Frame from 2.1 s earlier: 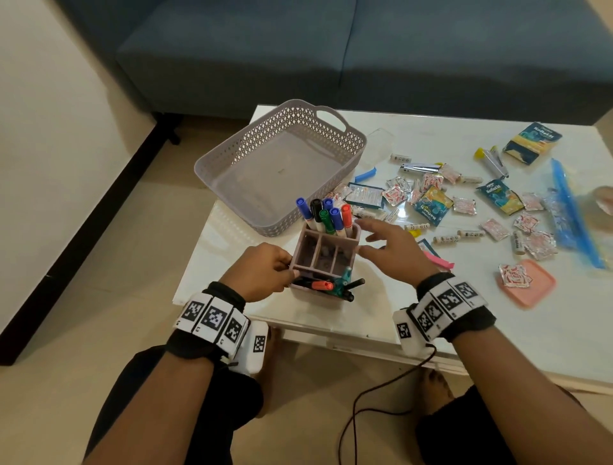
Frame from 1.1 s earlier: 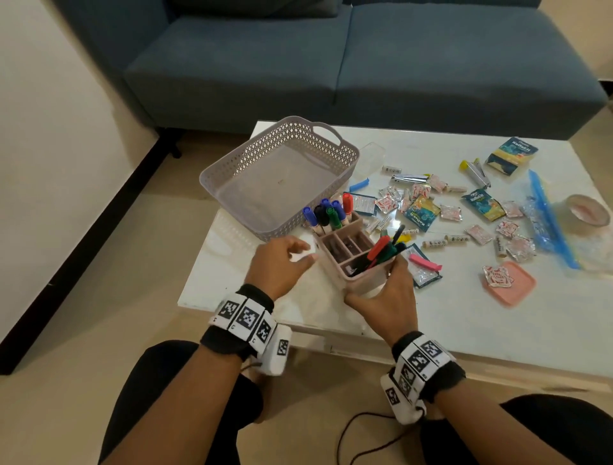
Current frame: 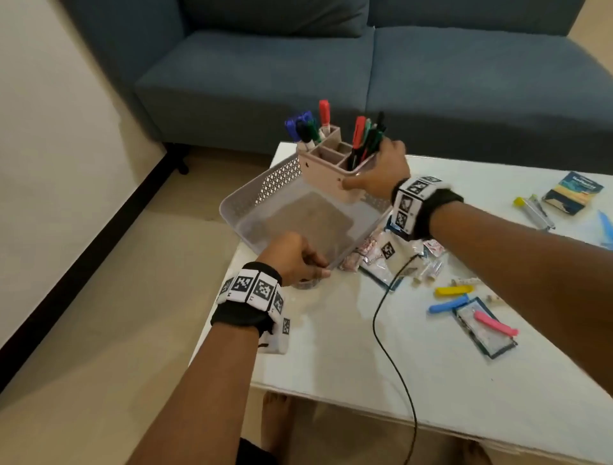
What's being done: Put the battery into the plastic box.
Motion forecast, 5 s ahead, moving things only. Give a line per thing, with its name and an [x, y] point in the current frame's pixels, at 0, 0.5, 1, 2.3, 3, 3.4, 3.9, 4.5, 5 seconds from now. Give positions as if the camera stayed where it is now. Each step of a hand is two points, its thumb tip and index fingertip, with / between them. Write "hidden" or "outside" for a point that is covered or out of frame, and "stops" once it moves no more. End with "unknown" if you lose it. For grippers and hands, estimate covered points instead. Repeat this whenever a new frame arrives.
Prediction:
pink pen holder with pens: [335, 165] [323, 171] [329, 170] stops
small clear plastic box: [416, 191] [416, 191] [416, 191] [416, 191] hidden hidden [534, 169] [431, 293] [434, 299]
white battery: [500, 297] [500, 297] [500, 297] [500, 297] [500, 297] [500, 297] [500, 297] [495, 295] [485, 285]
left hand: [328, 274]/[325, 266] [328, 274]/[326, 268] [334, 261]/[335, 244] [423, 357]/[405, 311] [496, 238]/[488, 229] [419, 196]/[414, 168] [530, 181]/[501, 144] [448, 326]/[427, 271] [445, 331]/[430, 273]
right hand: [340, 183]/[373, 146] [330, 189]/[367, 142] [411, 200]/[418, 187] [551, 318]/[552, 316] [607, 344]/outside [607, 310]/outside [590, 293]/[593, 287] [503, 306]/[493, 289] [474, 276]/[457, 268]

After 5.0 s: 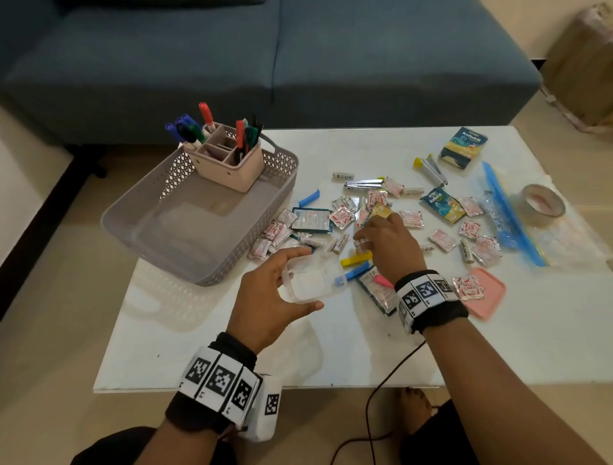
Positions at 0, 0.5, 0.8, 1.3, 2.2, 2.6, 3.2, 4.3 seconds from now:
small clear plastic box: [314, 276] [310, 268] [309, 272] [315, 274] [243, 251] [247, 246] [261, 249] [278, 253]
white battery: [378, 250] [357, 242] [342, 236] [319, 278] [245, 254] [245, 250] [259, 253] hidden
white battery: [369, 248] [371, 249] [361, 250] [339, 253] [252, 250] [252, 246] [266, 251] hidden
white battery: [341, 244] [341, 244] hidden hidden [336, 239] [350, 235] hidden [276, 244]
left hand: [325, 304]/[310, 252] [320, 294]/[303, 244] [326, 302]/[300, 261] [329, 305]/[307, 264] [256, 279]/[230, 238] [256, 272]/[228, 233] [269, 276]/[243, 235] [300, 278]/[272, 242]
right hand: [373, 243]/[358, 237] [376, 249]/[366, 242] [337, 238]/[340, 233] [330, 258]/[344, 251] [345, 245]/[329, 238] [359, 240]/[341, 227] [336, 245]/[328, 241] [268, 248]/[279, 246]

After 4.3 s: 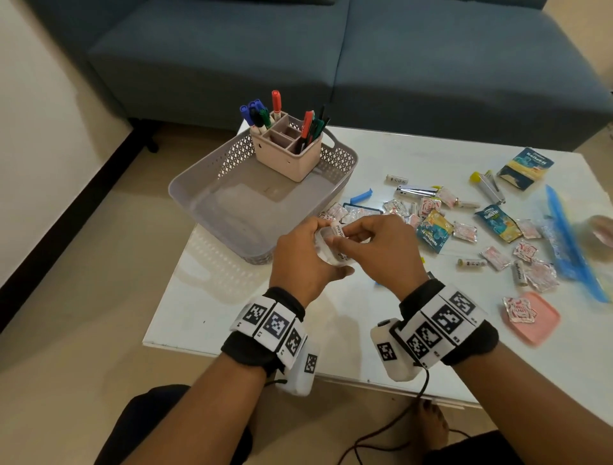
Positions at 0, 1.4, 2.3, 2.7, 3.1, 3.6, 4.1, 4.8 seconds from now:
small clear plastic box: [331, 244] [277, 216] [392, 223] [418, 242] [415, 250] [412, 245] [422, 234] [428, 250]
white battery: [337, 233] [281, 217] hidden hidden hidden hidden hidden hidden
white battery: hidden [357, 235] [538, 255] hidden hidden hidden hidden hidden
white battery: [470, 263] [470, 263] [470, 263] [471, 260] [432, 247] [418, 242] [422, 235] hidden
white battery: [520, 273] [520, 273] [520, 273] [520, 273] [520, 273] [520, 273] [520, 273] [522, 248]
left hand: [357, 269]/[334, 231] [295, 243]/[265, 201] [405, 254]/[380, 207] [427, 272]/[408, 225] [433, 278]/[410, 234] [432, 270]/[408, 228] [432, 263]/[408, 219] [436, 282]/[414, 233]
right hand: [332, 235]/[340, 235] [361, 240]/[364, 235] [531, 261]/[523, 252] [472, 263]/[468, 255] [433, 242]/[436, 243] [418, 231]/[422, 238] [530, 242]/[530, 249] [512, 244]/[522, 257]

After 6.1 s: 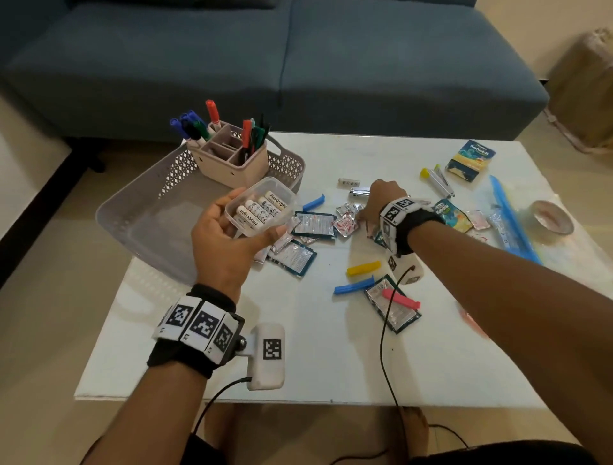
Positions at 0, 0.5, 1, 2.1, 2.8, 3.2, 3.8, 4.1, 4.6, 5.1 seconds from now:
small clear plastic box: [262, 208] [265, 210] [276, 210] [336, 234] [346, 257] [343, 252] [300, 220] [258, 216] [204, 225] [271, 235]
white battery: hidden [417, 196] [416, 201] [424, 186] [371, 251] [352, 248] hidden hidden hidden hidden
dark-edged silver sachet: [314, 224] [314, 224] [314, 224] [314, 224] [314, 224] [314, 224] [314, 224] [314, 224] [315, 223] [336, 251]
dark-edged silver sachet: [292, 256] [292, 256] [292, 256] [292, 256] [292, 256] [292, 256] [292, 256] [292, 256] [291, 256] [313, 292]
yellow bag clip: [363, 268] [363, 268] [363, 268] [363, 268] [363, 268] [363, 268] [363, 268] [363, 268] [363, 268] [387, 270]
left hand: [283, 233]/[247, 198] [285, 234]/[253, 199] [296, 236]/[267, 199] [355, 264]/[324, 224] [373, 287]/[338, 242] [366, 285]/[328, 240] [321, 256]/[286, 214] [282, 246]/[241, 208] [232, 254]/[189, 221] [293, 269]/[257, 224]
right hand: [359, 219]/[374, 208] [417, 199]/[425, 196] [414, 210]/[420, 208] [420, 188]/[420, 194] [363, 248]/[364, 241] [362, 232]/[370, 213] [436, 199]/[430, 210] [424, 236]/[431, 246] [293, 271]/[302, 235] [325, 315]/[318, 276]

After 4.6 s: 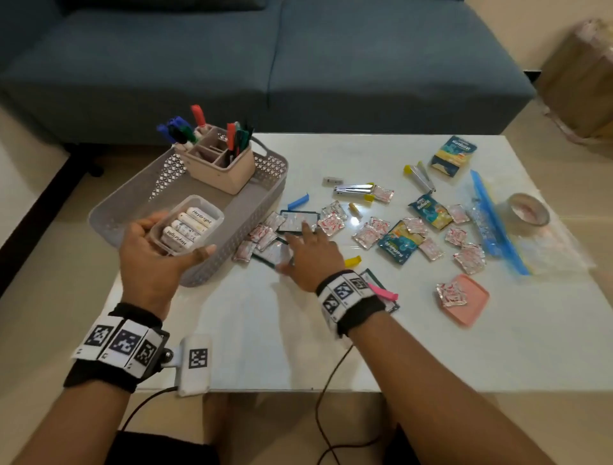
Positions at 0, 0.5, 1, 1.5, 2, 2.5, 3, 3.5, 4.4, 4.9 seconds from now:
small clear plastic box: [187, 226] [250, 234] [268, 227] [193, 213] [203, 219] [219, 215] [228, 218] [244, 221] [274, 242] [268, 229]
small yellow battery: [354, 210] [354, 210] [354, 210] [354, 210] [354, 210] [354, 210] [354, 210] [354, 210] [354, 210] [322, 223]
dark-edged silver sachet: [298, 221] [318, 247] [339, 250] [339, 250] [324, 256] [337, 253] stops
dark-edged silver sachet: [274, 253] [296, 287] [320, 300] stops
yellow bag clip: [351, 262] [369, 265] [391, 264] [384, 257] [386, 260] stops
left hand: [213, 252]/[174, 222] [270, 265]/[237, 224] [292, 253]/[254, 216] [218, 237]/[176, 207] [227, 244]/[186, 214] [243, 240]/[205, 209] [251, 242]/[213, 209] [264, 246]/[229, 213] [294, 268]/[264, 230] [284, 254]/[254, 219]
right hand: [276, 267]/[286, 233] [307, 308]/[301, 271] [438, 260]/[434, 240] [382, 261]/[381, 251] [318, 304]/[318, 246] [339, 174]/[339, 172] [351, 197]/[362, 193] [358, 207]/[367, 206] [367, 205]/[370, 200] [356, 190]/[365, 191]

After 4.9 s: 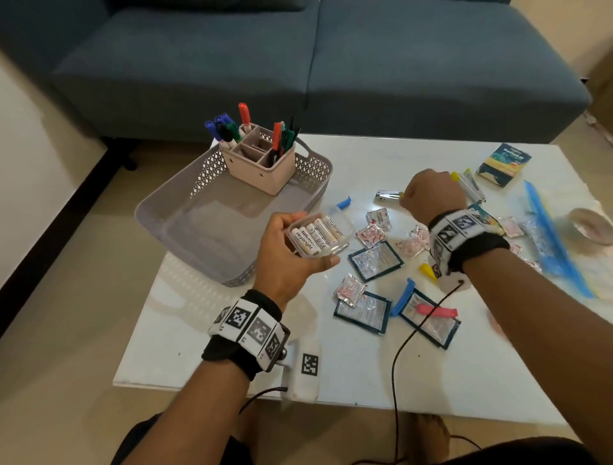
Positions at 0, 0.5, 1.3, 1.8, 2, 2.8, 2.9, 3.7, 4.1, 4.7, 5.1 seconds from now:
small clear plastic box: [320, 233] [334, 238] [338, 238] [350, 235] [350, 236] [363, 255] [366, 262] [372, 260] [380, 264] [393, 270] [392, 268]
pink plastic lid: [526, 321] [526, 321] [526, 321] [526, 321] [526, 321] [526, 321] [526, 321] [518, 317] [511, 294] [401, 266] [398, 264]
small yellow battery: [373, 231] [323, 254] [362, 224] [332, 244] [325, 245] [342, 265] [347, 275] [359, 278] [367, 282] hidden hidden
left hand: [336, 261]/[305, 222] [347, 270]/[321, 229] [358, 267]/[328, 225] [373, 267]/[341, 224] [364, 268]/[335, 224] [332, 231]/[359, 246] [333, 234]/[367, 254] [360, 239]/[386, 252] [369, 244]/[389, 255] [375, 238]/[398, 252] [379, 238]/[395, 253]
right hand: [405, 197]/[413, 198] [328, 266]/[325, 253] [365, 226]/[367, 227] [376, 209]/[379, 211] [390, 210]/[373, 217] [384, 230]/[366, 228] [388, 231]/[367, 233] [510, 341]/[544, 301] [514, 292]/[522, 270] [417, 240]/[413, 235] [415, 238]/[411, 234]

